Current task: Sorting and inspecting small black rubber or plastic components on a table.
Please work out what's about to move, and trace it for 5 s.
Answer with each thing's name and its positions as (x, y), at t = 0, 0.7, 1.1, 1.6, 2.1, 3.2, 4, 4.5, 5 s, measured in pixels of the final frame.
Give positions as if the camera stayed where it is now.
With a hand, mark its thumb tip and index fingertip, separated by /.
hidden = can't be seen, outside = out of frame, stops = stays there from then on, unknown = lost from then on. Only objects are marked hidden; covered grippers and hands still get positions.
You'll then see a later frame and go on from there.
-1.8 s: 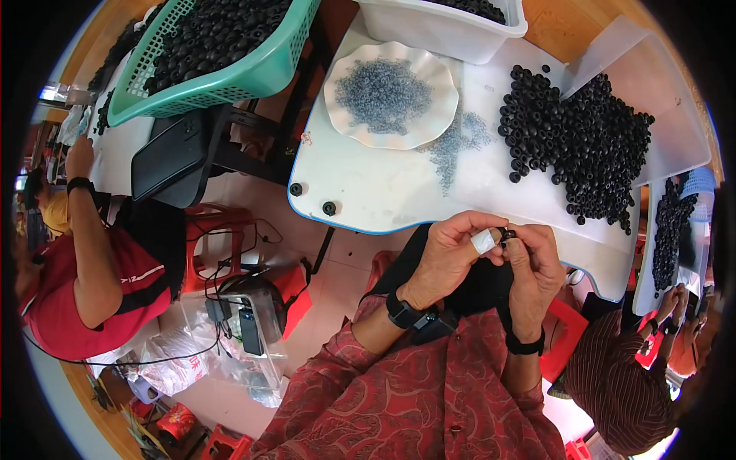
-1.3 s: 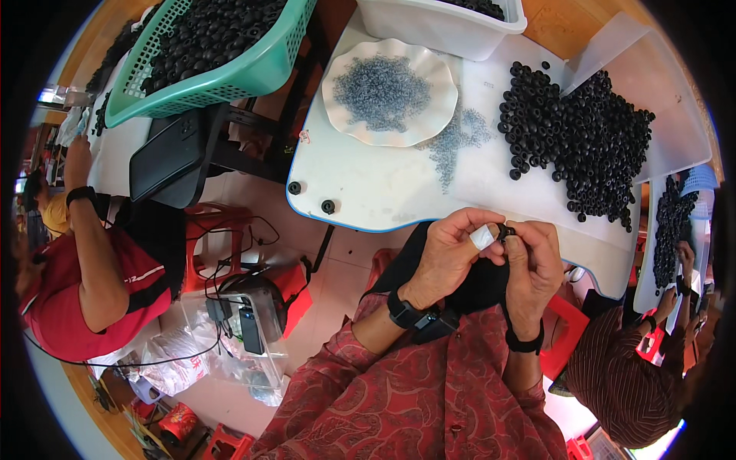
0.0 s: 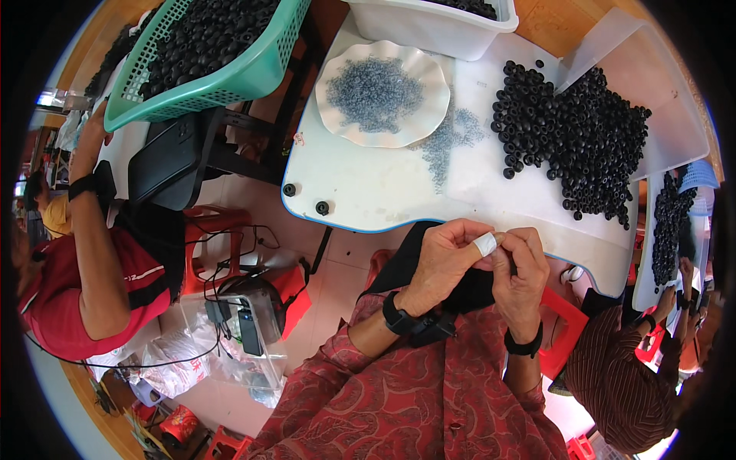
small black ring component: hidden hidden (477, 224) (484, 241) (486, 243) (480, 239) (509, 239) (521, 250) hidden
left hand: (490, 239)/(494, 233) (487, 239)/(492, 232) (469, 224)/(481, 211) (475, 245)/(488, 226) (480, 254)/(489, 233) (473, 240)/(483, 222) (501, 255)/(510, 225) (516, 261)/(528, 240) outside
right hand: (497, 245)/(499, 238) (489, 251)/(495, 244) (498, 248)/(500, 238) (463, 265)/(487, 222) (461, 257)/(486, 220) (476, 256)/(496, 218) (522, 247)/(515, 232) (537, 252)/(531, 244) (515, 253)/(510, 247)

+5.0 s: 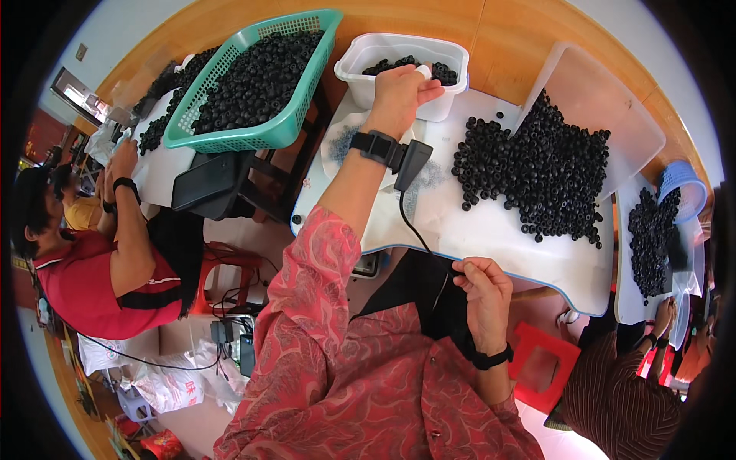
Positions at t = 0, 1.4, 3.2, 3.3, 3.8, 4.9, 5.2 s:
left hand: (425, 70)/(430, 69) (382, 219)/(389, 210) (420, 240)/(427, 231) (423, 240)/(429, 232) (445, 232)/(451, 230) (465, 217)/(465, 206) (466, 213)/(467, 200)
right hand: (471, 265)/(467, 261) (411, 225)/(416, 220) (436, 238)/(441, 219) (437, 238)/(442, 220) (458, 237)/(457, 229) (484, 236)/(482, 233) (484, 237)/(483, 234)

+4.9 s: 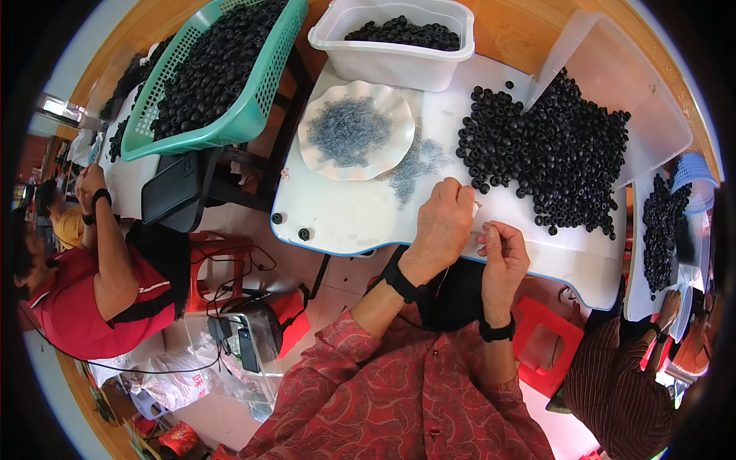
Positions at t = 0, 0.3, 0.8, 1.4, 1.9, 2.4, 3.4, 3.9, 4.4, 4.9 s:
small black ring component: hidden (474, 198) (464, 221) (454, 230) (451, 229) (450, 229) (447, 237) stops
left hand: (470, 206)/(470, 194) (472, 205)/(473, 189) (456, 231)/(465, 208) (444, 229)/(457, 217) (444, 233)/(454, 218) (443, 231)/(454, 219) (437, 233)/(449, 225) stops
right hand: (492, 230)/(489, 225) (493, 230)/(491, 227) (491, 237)/(490, 231) (472, 242)/(472, 236) (464, 242)/(463, 236) (462, 243)/(461, 237) (456, 247)/(458, 237) (459, 248)/(461, 240) stops

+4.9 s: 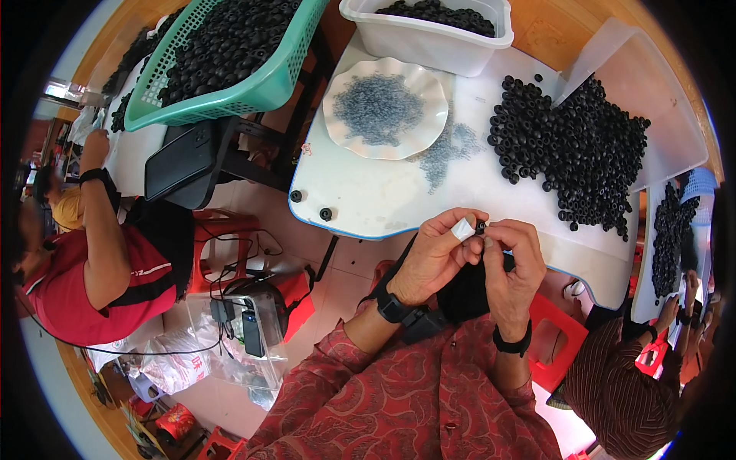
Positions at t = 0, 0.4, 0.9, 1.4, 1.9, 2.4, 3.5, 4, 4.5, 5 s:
small black ring component: hidden hidden hidden hidden (535, 180) (535, 180) (503, 220) (498, 224) (500, 231) (500, 235)
left hand: (467, 221)/(482, 215) (469, 225)/(481, 219) (465, 226)/(475, 223) (469, 226)/(481, 219) (469, 226)/(482, 220) (470, 225)/(482, 221) (473, 228)/(488, 214) (473, 229)/(490, 219) (470, 229)/(487, 223) (477, 233)/(494, 228)
right hand: (494, 240)/(493, 230) (492, 238)/(490, 231) (490, 240)/(489, 233) (517, 223)/(517, 213) (538, 202)/(535, 182) (539, 200)/(540, 180) (507, 229)/(506, 215) (502, 231)/(501, 217) (504, 236)/(504, 225) (504, 242)/(503, 227)

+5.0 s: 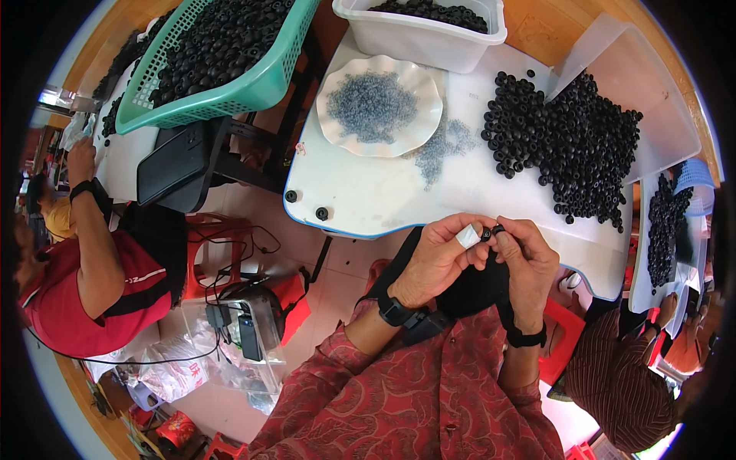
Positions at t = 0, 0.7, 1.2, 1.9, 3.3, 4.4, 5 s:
small black ring component: (498, 230) (501, 231) (490, 245) (496, 243) (506, 238) stops
right hand: (501, 237)/(500, 221) (503, 238)/(505, 227) (494, 250)/(496, 239) (500, 249)/(501, 235) (507, 241)/(507, 229) stops

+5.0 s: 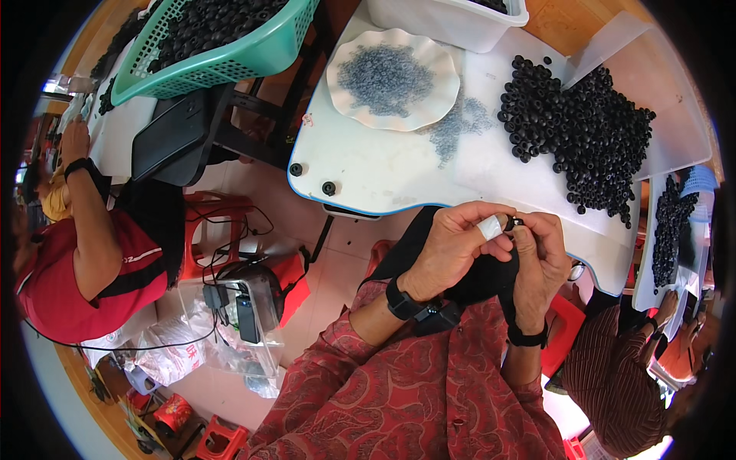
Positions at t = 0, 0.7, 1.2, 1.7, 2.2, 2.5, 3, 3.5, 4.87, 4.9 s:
left hand: (498, 219)/(513, 210) (498, 218)/(513, 209) (499, 219)/(514, 209) (495, 220)/(508, 209) (492, 224)/(507, 216) (497, 224)/(506, 215) (500, 231)/(504, 217) (497, 233)/(504, 219) (507, 252)/(510, 212) (508, 252)/(510, 212)
right hand: (518, 227)/(521, 218) (522, 226)/(523, 217) (521, 226)/(522, 219) (515, 232)/(520, 224) (513, 235)/(518, 227) (511, 236)/(512, 227) (506, 240)/(507, 231) (507, 242)/(517, 217) (477, 252)/(513, 205) (478, 253)/(513, 205)

